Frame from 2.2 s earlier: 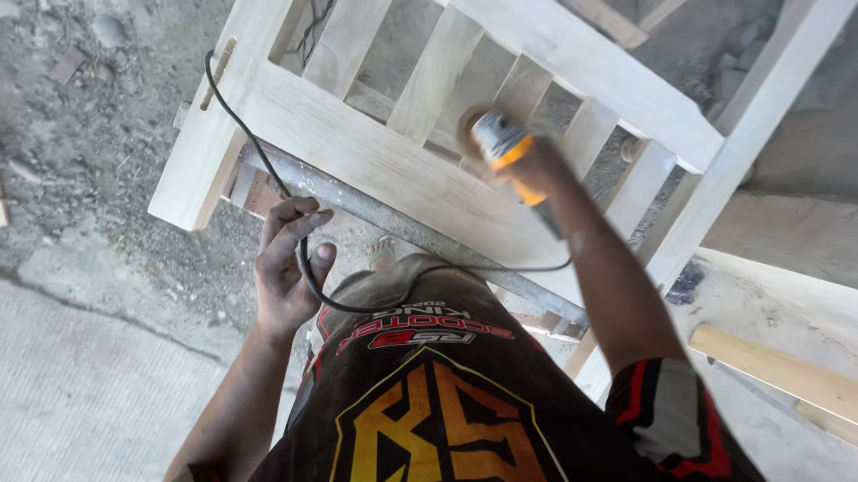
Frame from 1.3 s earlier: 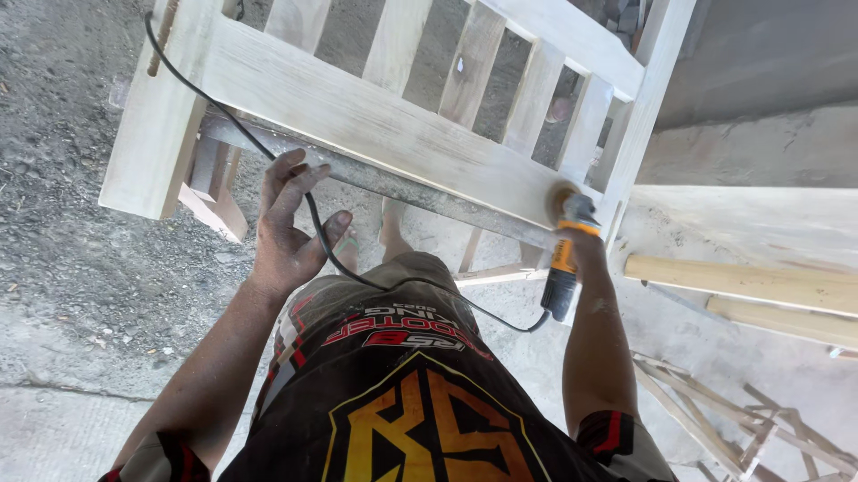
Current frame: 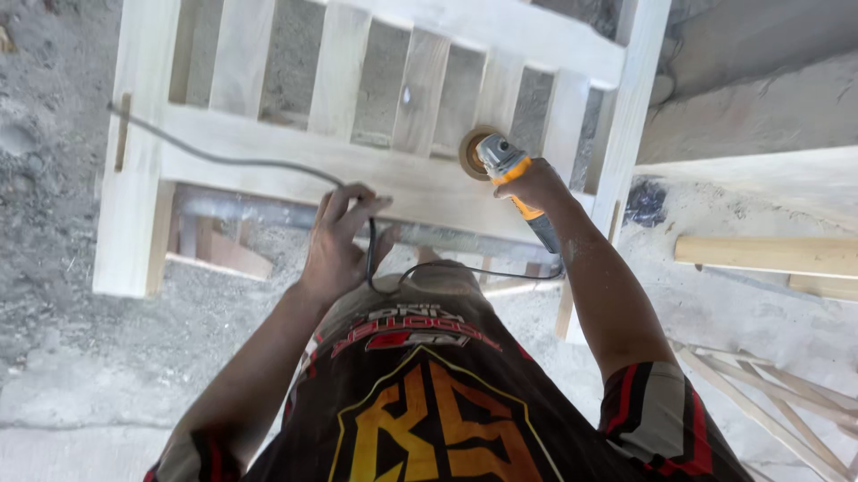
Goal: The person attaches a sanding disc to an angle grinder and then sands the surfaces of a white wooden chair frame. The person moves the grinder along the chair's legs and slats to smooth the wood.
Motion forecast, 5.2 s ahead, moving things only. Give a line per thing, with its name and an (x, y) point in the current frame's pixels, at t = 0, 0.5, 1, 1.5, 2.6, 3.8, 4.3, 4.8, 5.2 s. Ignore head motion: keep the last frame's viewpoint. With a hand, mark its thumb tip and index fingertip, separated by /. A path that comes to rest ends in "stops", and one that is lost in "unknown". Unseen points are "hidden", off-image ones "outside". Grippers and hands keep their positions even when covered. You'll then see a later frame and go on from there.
orange angle grinder: (511, 174) (542, 53) (539, 105) (514, 161) (619, 89) (662, 143) (609, 98) (617, 88) (623, 69)
black power cord: (371, 228) (389, 183) (340, 178) (345, 171) (371, 157) (372, 182) (368, 180) (362, 180) (363, 175)
left hand: (395, 232)/(386, 199) (418, 187)/(394, 156) (379, 173)/(347, 142) (381, 170)/(352, 140) (406, 154)/(377, 135) (378, 154)/(369, 155) (374, 156)/(366, 156) stops
right hand: (500, 197)/(510, 182) (532, 79)/(542, 65) (529, 126)/(538, 108) (506, 185)/(516, 161) (602, 102)/(615, 95) (642, 145)/(649, 143) (588, 94)/(595, 106) (600, 77)/(606, 94) (601, 61)/(607, 78)

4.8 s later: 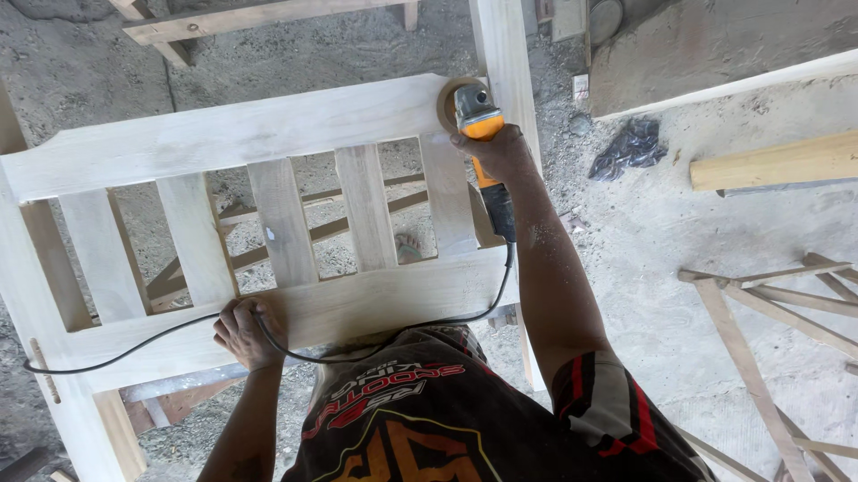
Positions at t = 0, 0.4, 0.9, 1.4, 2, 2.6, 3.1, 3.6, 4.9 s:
orange angle grinder: (483, 139) (481, 117) (476, 112) (471, 181) (483, 158) (483, 246) (471, 270) (503, 333) (507, 303)
right hand: (455, 142)/(478, 144) (450, 123)/(472, 126) (455, 122)/(473, 114) (462, 202)/(476, 182) (463, 168)/(476, 149) (470, 269)/(483, 246) (454, 294)/(469, 275) (481, 347)/(501, 332) (486, 313)/(501, 300)

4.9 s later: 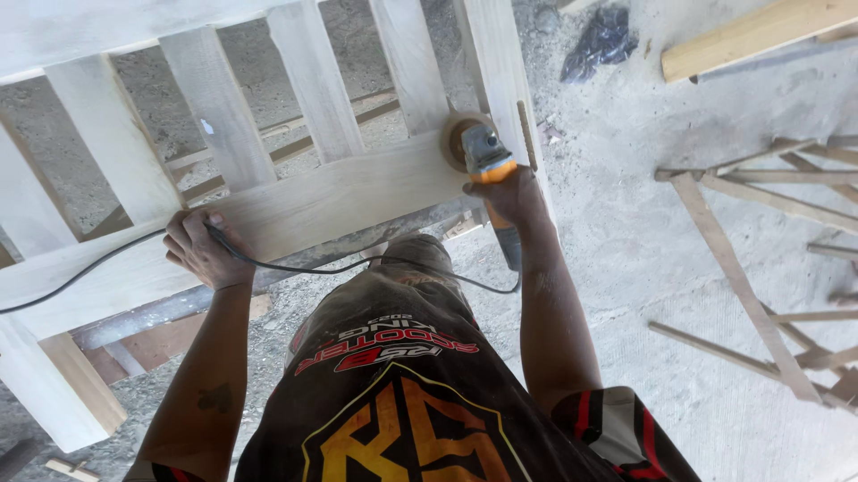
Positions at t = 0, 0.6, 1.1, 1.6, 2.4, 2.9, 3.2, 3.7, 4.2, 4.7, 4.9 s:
orange angle grinder: (492, 177) (470, 138) (447, 4) (466, 73) outside outside (468, 53) (463, 40) outside (477, 108) (450, 18)
black power cord: (223, 241) (231, 243) (229, 244) (239, 244) (225, 240) (230, 235) (233, 233) (233, 232) (228, 239) (225, 265) (220, 280)
left hand: (215, 211)/(212, 214) (216, 215)/(209, 213) (214, 215)/(208, 213) (217, 217)/(205, 215) (213, 214)/(209, 215) (216, 208)/(212, 213) (218, 207)/(211, 214) (220, 208)/(213, 214) (216, 211)/(209, 210) (212, 238)/(203, 231) (211, 250)/(199, 247)
right hand: (470, 190)/(485, 177) (451, 162)/(465, 144) (428, 29)/(445, 10) (442, 101)/(472, 73) (428, 26)/outside (435, 4)/outside (460, 90)/(469, 62) (458, 76)/(465, 45) outside (459, 134)/(474, 105) (432, 41)/(447, 17)

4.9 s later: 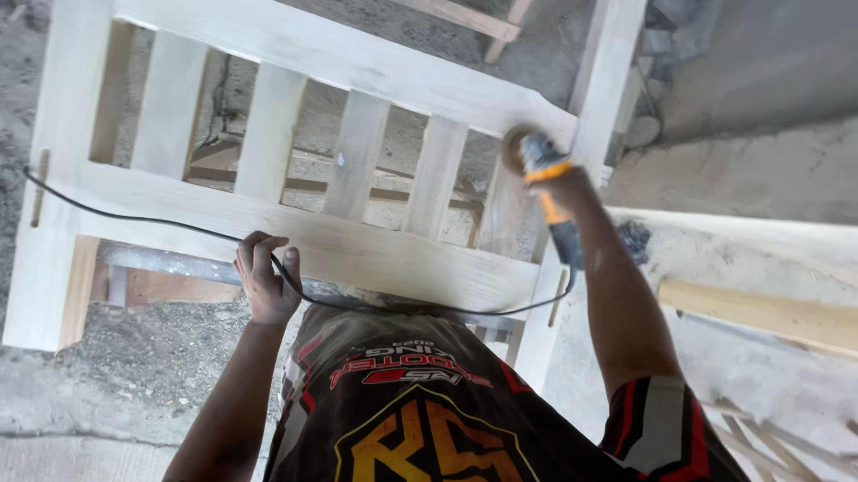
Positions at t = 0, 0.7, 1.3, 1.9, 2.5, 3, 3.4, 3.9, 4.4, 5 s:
orange angle grinder: (548, 181) (319, 33) (359, 60) (304, 239) (509, 305) (407, 324) (351, 347) (330, 324) (396, 331) (458, 337)
black power cord: (282, 270) (98, 296) outside outside (225, 250) (179, 290) (12, 252) (217, 315) (297, 315) (347, 310)
left hand: (293, 244)/(283, 235) (103, 262)/(109, 248) outside outside (190, 222)/(180, 230) (177, 283)/(187, 250) (318, 378)/(311, 354) (295, 357)/(290, 329) (366, 357)/(355, 333) (435, 360)/(417, 344)
right hand: (529, 188)/(545, 177) (307, 53)/(321, 36) (336, 81)/(353, 67) (296, 269)/(329, 236) (488, 301)/(511, 296) (399, 327)/(408, 306) (375, 348)/(369, 325) (356, 329)/(362, 307) (422, 336)/(424, 315) (483, 340)/(475, 321)

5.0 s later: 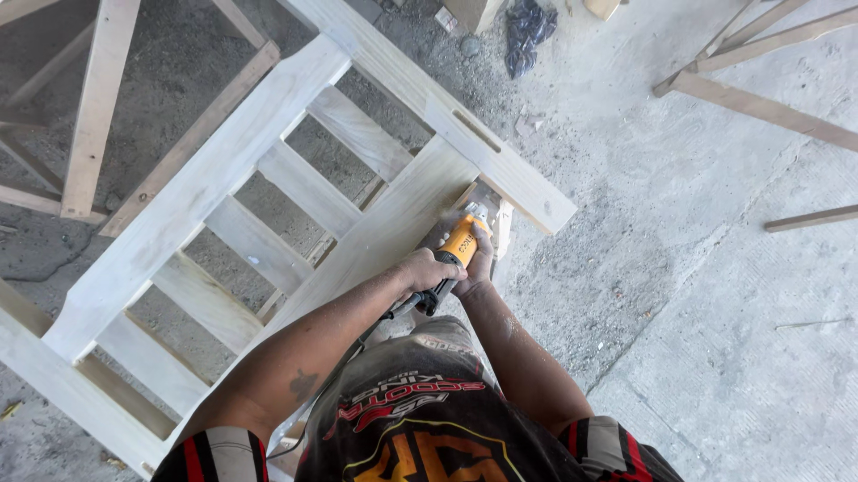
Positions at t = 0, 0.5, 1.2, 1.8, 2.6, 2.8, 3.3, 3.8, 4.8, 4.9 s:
orange angle grinder: (460, 244) (469, 238) (378, 341) (296, 440) (422, 434) (354, 463) outside outside outside outside
black power cord: (375, 325) (405, 305) (319, 412) outside outside outside outside outside outside outside
left hand: (462, 275)/(446, 283) (474, 282)/(462, 278) (380, 374)/(364, 361) outside/(273, 476) outside outside outside outside outside outside
right hand: (475, 223)/(458, 221) (485, 224)/(467, 225) (395, 314)/(366, 317) (312, 408)/(278, 429) (438, 425)/(420, 408) (360, 448)/(347, 439) outside outside outside (256, 470)/(227, 472)

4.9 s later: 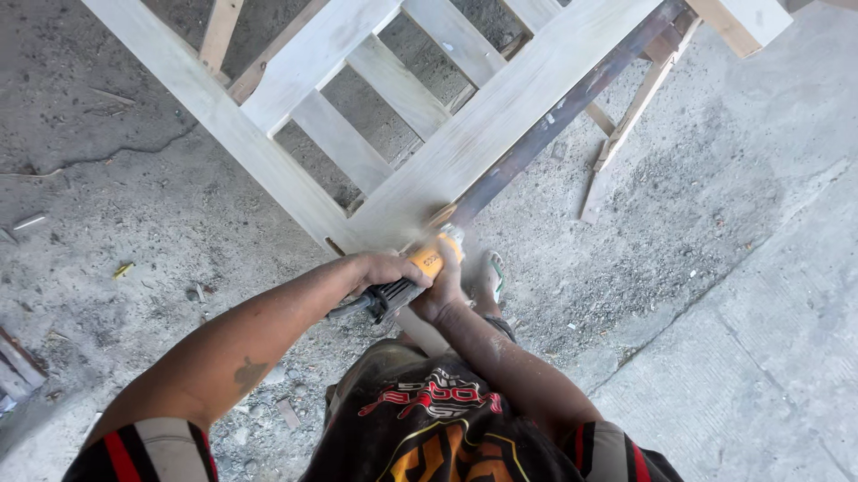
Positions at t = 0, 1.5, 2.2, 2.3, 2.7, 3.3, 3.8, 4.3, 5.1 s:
orange angle grinder: (424, 264) (507, 182) (792, 188) outside outside outside outside outside outside
black power cord: (343, 308) (438, 218) (458, 315) (435, 335) (447, 292) (830, 122) outside outside outside
left hand: (428, 284)/(419, 293) (523, 185)/(510, 198) (367, 340)/(370, 341) (295, 369)/(299, 384) (205, 316)/(219, 306) outside/(765, 52) outside outside outside
right hand: (445, 244)/(411, 248) (535, 151)/(496, 156) (831, 176)/(795, 172) outside outside outside outside outside outside

